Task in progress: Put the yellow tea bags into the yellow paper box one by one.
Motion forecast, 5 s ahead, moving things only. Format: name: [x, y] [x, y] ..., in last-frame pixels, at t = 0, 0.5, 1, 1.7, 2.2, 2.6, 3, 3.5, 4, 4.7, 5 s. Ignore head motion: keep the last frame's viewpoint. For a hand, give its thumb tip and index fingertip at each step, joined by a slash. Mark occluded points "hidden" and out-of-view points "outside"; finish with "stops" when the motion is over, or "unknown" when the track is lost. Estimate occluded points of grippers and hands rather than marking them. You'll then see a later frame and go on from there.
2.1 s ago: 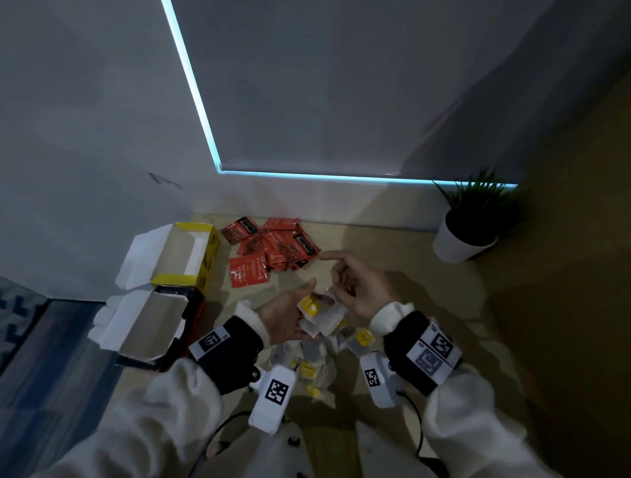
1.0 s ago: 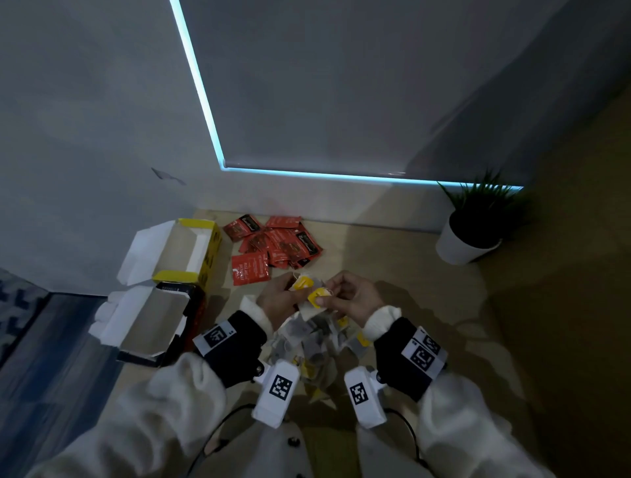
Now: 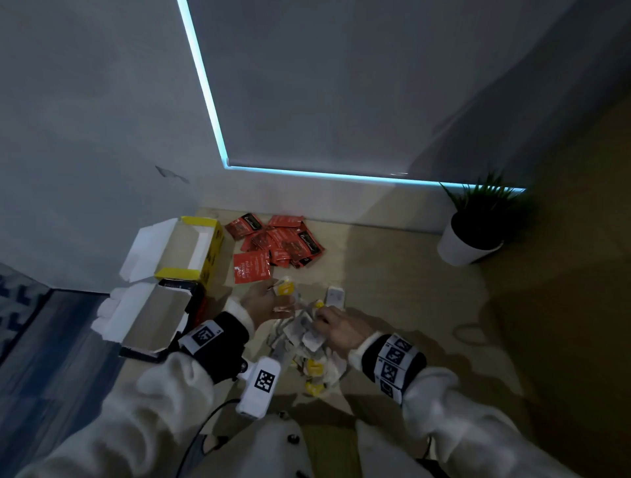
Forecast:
bunch of yellow-tagged tea bags: [286, 290] [318, 285] [322, 287] [317, 285] [314, 282] [315, 283] [312, 288] [314, 290] [303, 295] [327, 302] [318, 306]
left hand: [294, 298]/[292, 288] [322, 296]/[316, 277] [310, 295]/[307, 291] [316, 282]/[326, 279] [307, 257]/[327, 268] [304, 256]/[337, 273] [305, 255]/[334, 277] [314, 279]/[323, 286] [300, 305]/[307, 299] [330, 304]/[334, 303] [320, 306]/[329, 304]
right hand: [340, 381]/[322, 344] [325, 296]/[328, 282] [325, 298]/[334, 292] [313, 283]/[327, 293] [325, 282]/[329, 283] [324, 284]/[332, 280] [309, 301]/[312, 293] [318, 292]/[320, 291] [356, 338]/[366, 322] [319, 296]/[313, 282] [315, 300]/[317, 291]

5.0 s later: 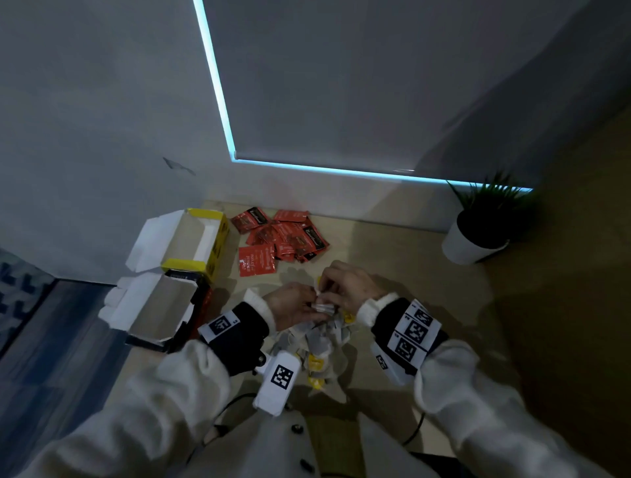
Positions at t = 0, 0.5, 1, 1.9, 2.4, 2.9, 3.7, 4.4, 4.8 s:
yellow paper box: [191, 241] [191, 241] [191, 241] [200, 197] [404, 278] [409, 271] [401, 273] stops
bunch of yellow-tagged tea bags: [322, 300] [319, 298] [326, 288] [386, 277] [441, 266] hidden hidden [368, 264] [368, 264]
left hand: [325, 300]/[334, 298] [322, 289]/[331, 295] [322, 302]/[310, 277] [210, 230]/[228, 218] [362, 310]/[361, 300] [366, 258]/[366, 233] [337, 255]/[339, 245] [328, 314]/[323, 303] [322, 283]/[320, 267]
right hand: [320, 294]/[322, 285] [323, 297]/[319, 280] [319, 309]/[311, 278] [373, 293]/[371, 276] [427, 273]/[424, 257] [378, 268]/[378, 256] [374, 260]/[379, 254] [347, 313]/[343, 289] [358, 298]/[361, 284]

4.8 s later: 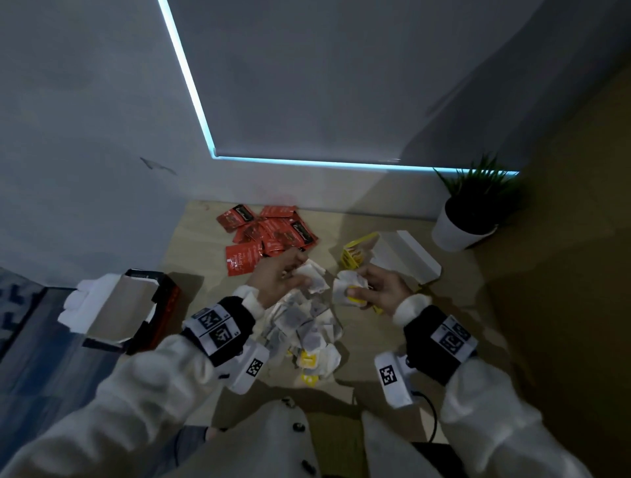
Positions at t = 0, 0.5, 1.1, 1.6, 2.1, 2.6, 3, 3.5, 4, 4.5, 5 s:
bunch of yellow-tagged tea bags: [349, 288] [333, 294] [330, 273] [329, 268] [327, 273] [326, 276] [325, 289] [325, 287] [331, 263] [328, 263] [314, 270]
left hand: [310, 279]/[308, 263] [307, 285]/[323, 286] [308, 276]/[319, 272] [309, 276]/[318, 270] [322, 297]/[325, 274] [307, 288]/[313, 279] [314, 297]/[337, 299] [321, 303]/[339, 295] [310, 280]/[315, 275] [318, 286]/[330, 261] [310, 265]/[322, 262]
right hand: [347, 292]/[350, 278] [328, 283]/[327, 278] [331, 287]/[338, 270] [330, 275]/[336, 261] [324, 276]/[338, 260] [327, 279]/[334, 259] [322, 281]/[314, 266] [321, 282]/[312, 261] [336, 264]/[346, 248] [326, 268]/[340, 261] [322, 265]/[325, 263]

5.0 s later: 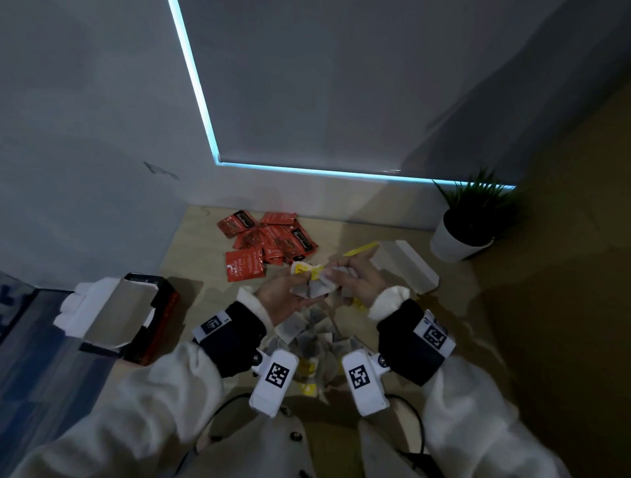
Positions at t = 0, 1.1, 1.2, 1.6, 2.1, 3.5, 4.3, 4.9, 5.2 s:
bunch of yellow-tagged tea bags: [315, 278] [317, 273] [313, 272] [315, 275] [311, 269] [306, 295] [313, 284] [287, 291] [278, 295]
left hand: [311, 273]/[323, 270] [334, 287]/[329, 275] [329, 284]/[333, 277] [319, 285]/[326, 275] [318, 282]/[324, 268] [314, 270]/[323, 283] [310, 249]/[328, 274] [310, 285]/[314, 279] [288, 262]/[310, 273]
right hand: [323, 273]/[326, 271] [338, 266]/[345, 257] [317, 262]/[338, 255] [326, 280]/[333, 282] [328, 273]/[338, 279] [347, 272]/[347, 261] [316, 282]/[311, 274] [341, 349]/[339, 333] [344, 338]/[347, 334]

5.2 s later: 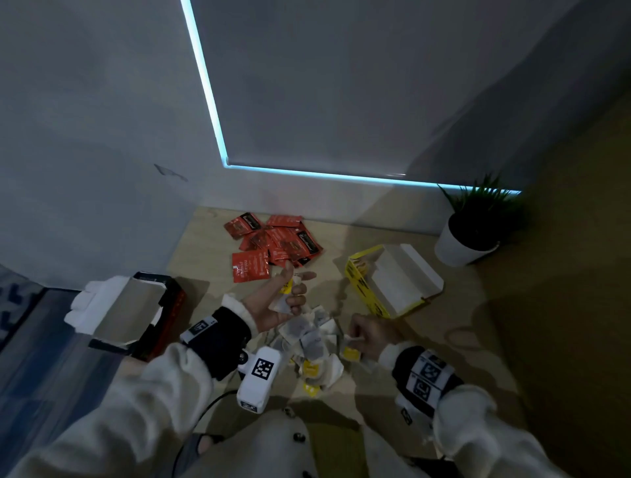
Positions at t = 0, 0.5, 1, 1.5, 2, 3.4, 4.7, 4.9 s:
bunch of yellow-tagged tea bags: [284, 295] [325, 284] [319, 281] [325, 283] [385, 263] [377, 272] stops
left hand: [295, 262]/[316, 274] [323, 248]/[344, 267] [327, 259]/[333, 266] [342, 311]/[343, 267] [356, 286]/[342, 239] [305, 286]/[315, 288] [315, 291]/[323, 285] [313, 289]/[333, 288]
right hand: [348, 340]/[351, 336] [335, 276]/[341, 275] [329, 276]/[336, 276] [328, 290]/[325, 261] [382, 266]/[383, 248] [358, 326]/[355, 318] [330, 293]/[322, 294] [334, 303]/[318, 289]

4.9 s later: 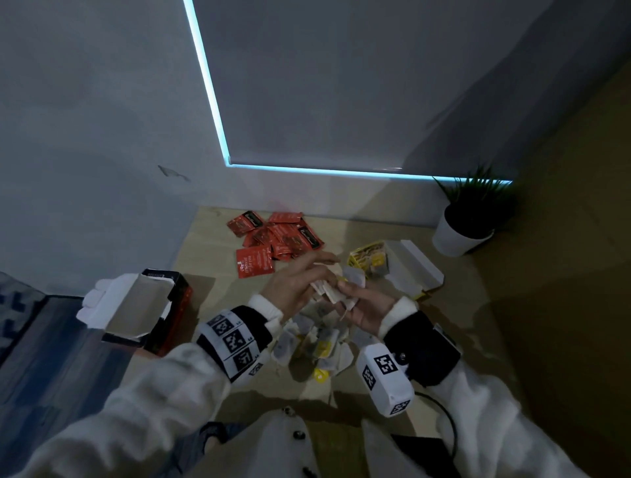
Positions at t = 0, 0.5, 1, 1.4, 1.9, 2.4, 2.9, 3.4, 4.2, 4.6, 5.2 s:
bunch of yellow-tagged tea bags: [337, 287] [332, 286] [330, 280] [319, 295] [325, 287] [322, 274] [321, 284] [318, 287] [314, 284] stops
left hand: [318, 277]/[337, 275] [327, 280]/[337, 284] [325, 257]/[350, 280] [327, 275]/[337, 289] [340, 281]/[343, 286] [308, 250]/[333, 267] [309, 255]/[343, 280] [304, 251]/[341, 280] [304, 248]/[331, 271] [304, 247]/[330, 271] [308, 249]/[333, 266]
right hand: [339, 286]/[322, 277] [325, 292]/[335, 280] [320, 278]/[322, 249] [339, 262]/[337, 249] [327, 273]/[325, 274] [338, 261]/[338, 250] [322, 280]/[307, 260] [312, 286]/[309, 258] [314, 282]/[318, 272] [317, 287]/[321, 279] [325, 286]/[327, 281]

